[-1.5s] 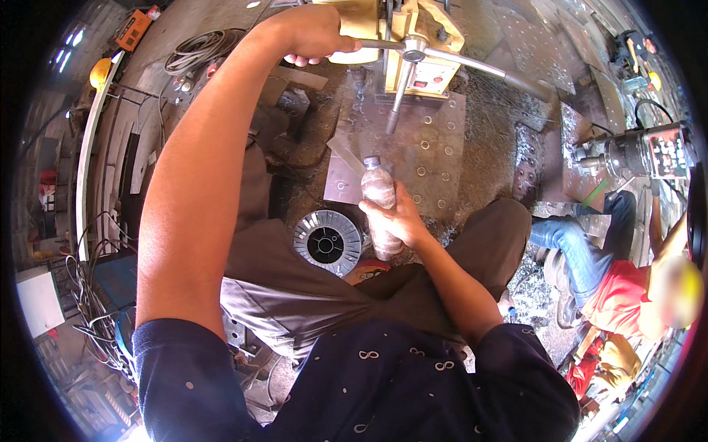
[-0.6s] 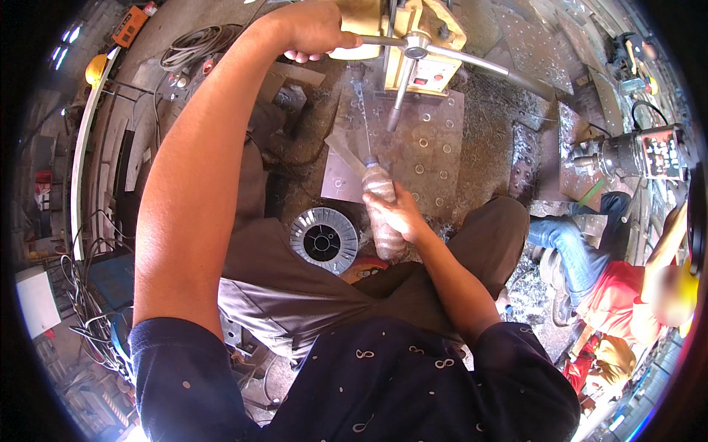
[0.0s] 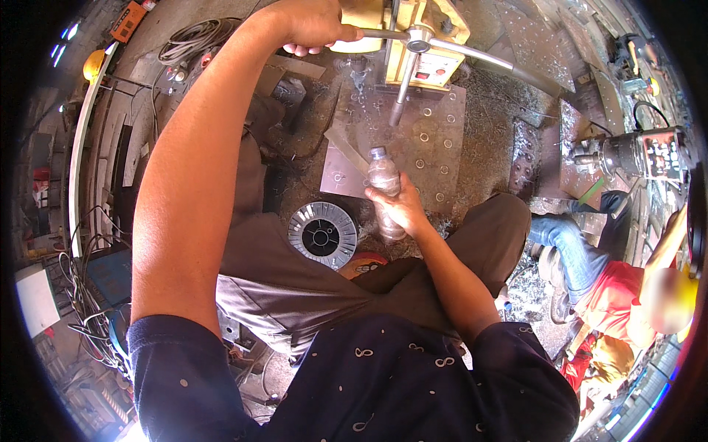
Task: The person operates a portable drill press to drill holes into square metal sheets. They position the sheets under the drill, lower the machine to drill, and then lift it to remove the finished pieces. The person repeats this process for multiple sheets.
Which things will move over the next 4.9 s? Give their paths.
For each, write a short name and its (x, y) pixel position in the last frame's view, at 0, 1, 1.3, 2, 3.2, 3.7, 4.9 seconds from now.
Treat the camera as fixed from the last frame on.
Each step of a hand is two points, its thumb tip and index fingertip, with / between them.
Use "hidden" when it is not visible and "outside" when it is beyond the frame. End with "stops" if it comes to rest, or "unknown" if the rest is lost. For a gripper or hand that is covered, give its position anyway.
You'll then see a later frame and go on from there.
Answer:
clear plastic bottle: (386, 192) (392, 165) (404, 166) stops
yellow portable drill press with three-spoke feed handle: (412, 39) (402, 45) (403, 38) (408, 8) (408, 34) (411, 30) (445, 40)
left hand: (360, 36)/(319, 46) (357, 35)/(318, 51) (364, 40)/(321, 53) (278, 87)/(286, 94) (246, 74)/(250, 76) outside outside
right hand: (368, 191)/(383, 177) (388, 182)/(408, 151) (399, 156)/(420, 134) (307, 30)/(303, 17) (429, 103)/(443, 80) (455, 120)/(461, 113) (527, 103)/(528, 97)

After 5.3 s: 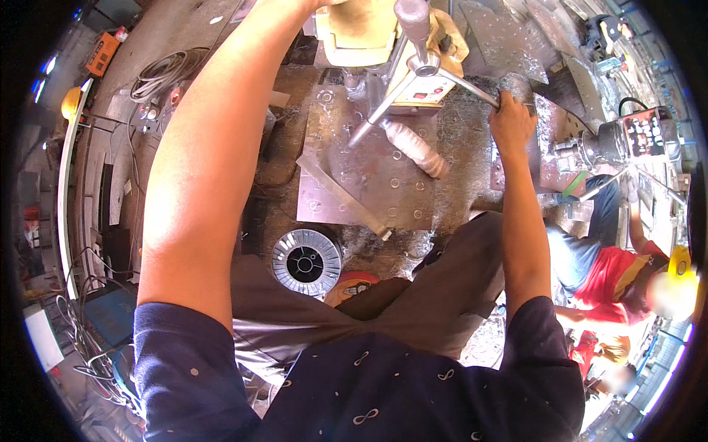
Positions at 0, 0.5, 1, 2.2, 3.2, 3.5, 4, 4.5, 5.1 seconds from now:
clear plastic bottle: (415, 149) (415, 149) (415, 149) (351, 164) (398, 154) stops
right hand: (498, 107)/(503, 93) (496, 107)/(502, 94) (511, 102)/(510, 98) (511, 109)/(510, 104) (468, 119)/(476, 115) (493, 104)/(497, 95) (512, 87)/(524, 85) (489, 74)/(475, 81) (490, 76)/(479, 76)

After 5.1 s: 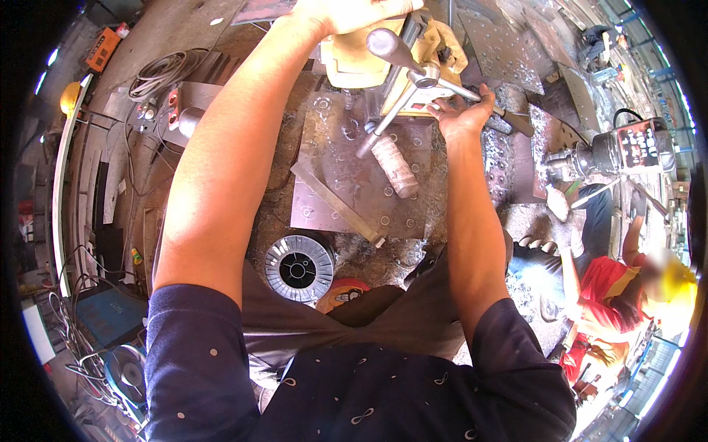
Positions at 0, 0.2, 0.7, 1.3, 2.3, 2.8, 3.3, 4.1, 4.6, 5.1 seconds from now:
clear plastic bottle: (393, 165) (393, 165) (393, 163) (371, 181) (372, 181) (372, 182) (373, 182) (364, 178) (350, 221) (355, 223)
yellow portable drill press with three-spoke feed handle: (409, 66) (407, 62) (409, 61) (410, 64) (408, 70) (410, 70) (411, 73) (398, 90) (402, 100) (402, 104)
left hand: (418, 4)/outside (412, 2)/outside (384, 86)/(348, 80) (376, 79)/(348, 74) (376, 76)/(349, 72) (372, 78)/(348, 71) (375, 78)/(349, 71) (368, 80)/(357, 62) (387, 84)/(381, 63) (374, 79)/(389, 48)
right hand: (486, 87)/(474, 87) (482, 78)/(475, 81) (385, 191)/(413, 177) (370, 210)/(388, 198) (371, 212)/(392, 200) (372, 212)/(393, 199) (372, 211)/(394, 198) (356, 185)/(383, 166) (336, 212)/(344, 197) (342, 208)/(347, 205)

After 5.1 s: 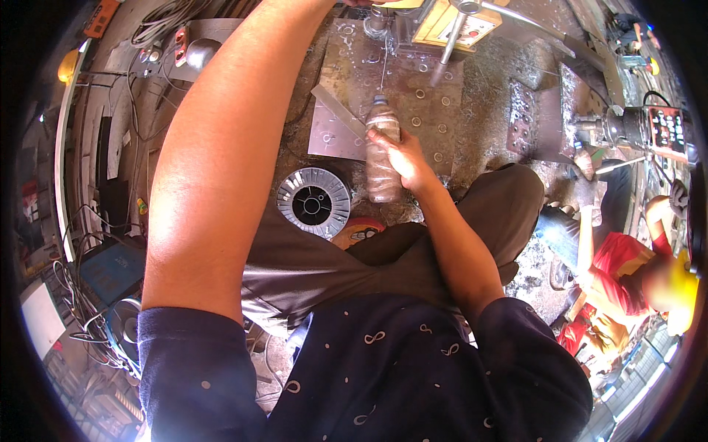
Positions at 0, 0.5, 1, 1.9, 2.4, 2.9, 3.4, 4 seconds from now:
clear plastic bottle: (383, 150) (379, 156) (360, 150) (312, 196) (312, 196) (312, 196) (312, 196) hidden
yellow portable drill press with three-spoke feed handle: (451, 17) (449, 24) (441, 31) (435, 12) outside outside outside outside
long flat metal strip: (345, 117) (345, 117) (345, 117) (345, 117) (345, 117) (345, 117) (364, 126) (388, 47)
left hand: outside outside outside outside outside (282, 66)/(286, 74) (380, 150)/(358, 161) (377, 85)/(366, 83)
right hand: (370, 132)/(374, 132) (364, 141)/(373, 139) (343, 156)/(362, 132) (338, 177)/(344, 166) (536, 33)/(548, 15) (454, 53)/(473, 36) (442, 54)/(461, 39) (427, 56)/(446, 46)

